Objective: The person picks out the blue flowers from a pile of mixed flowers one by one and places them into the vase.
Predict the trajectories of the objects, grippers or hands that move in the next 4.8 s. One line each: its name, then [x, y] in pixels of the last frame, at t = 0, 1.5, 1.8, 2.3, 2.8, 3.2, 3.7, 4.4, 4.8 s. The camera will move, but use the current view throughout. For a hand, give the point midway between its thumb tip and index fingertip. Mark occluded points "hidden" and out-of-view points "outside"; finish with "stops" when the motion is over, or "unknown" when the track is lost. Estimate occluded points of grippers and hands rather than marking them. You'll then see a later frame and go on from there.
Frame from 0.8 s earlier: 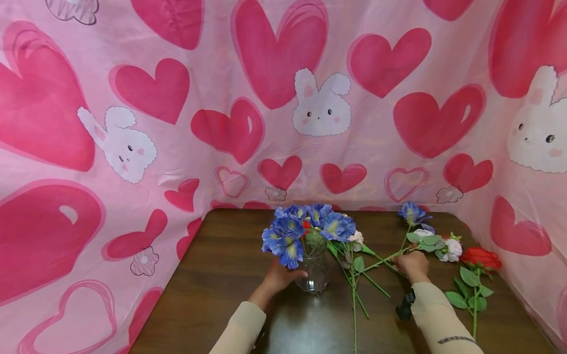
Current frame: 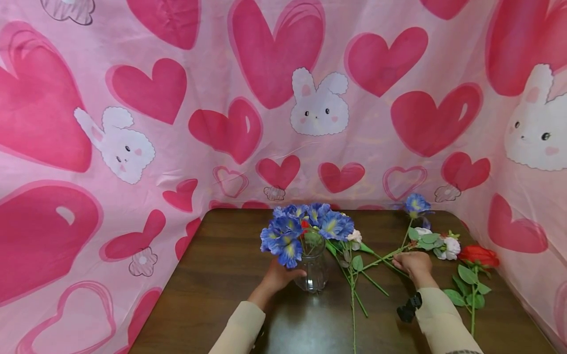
blue iris flower with stem: [415, 211] [403, 172] [392, 166] [378, 159] [363, 158] [340, 164] [318, 174] [304, 189] [306, 191]
left hand: [300, 263] [301, 262] [301, 261] [296, 258] [262, 229] [267, 208] [299, 207] [309, 210] [312, 213]
right hand: [397, 260] [387, 237] [377, 236] [363, 237] [352, 242] [337, 251] [322, 260] [316, 270] [318, 269]

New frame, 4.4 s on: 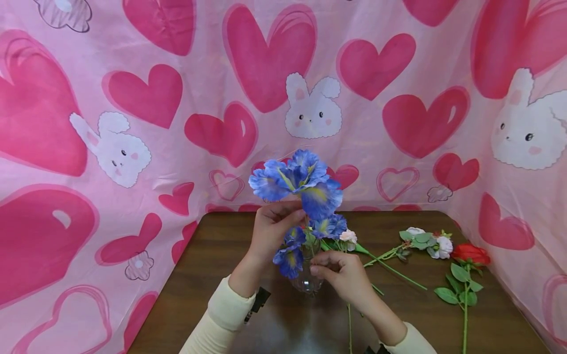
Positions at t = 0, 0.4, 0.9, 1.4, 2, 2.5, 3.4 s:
blue iris flower with stem: [298, 190] [301, 192] [311, 197] [331, 222] [322, 229] [321, 220] [321, 229]
left hand: [303, 210] [305, 213] [309, 207] [318, 237] [319, 244] [317, 233] [317, 244]
right hand: [311, 269] [312, 268] [320, 268] [321, 265] [320, 254] [314, 252] [316, 257]

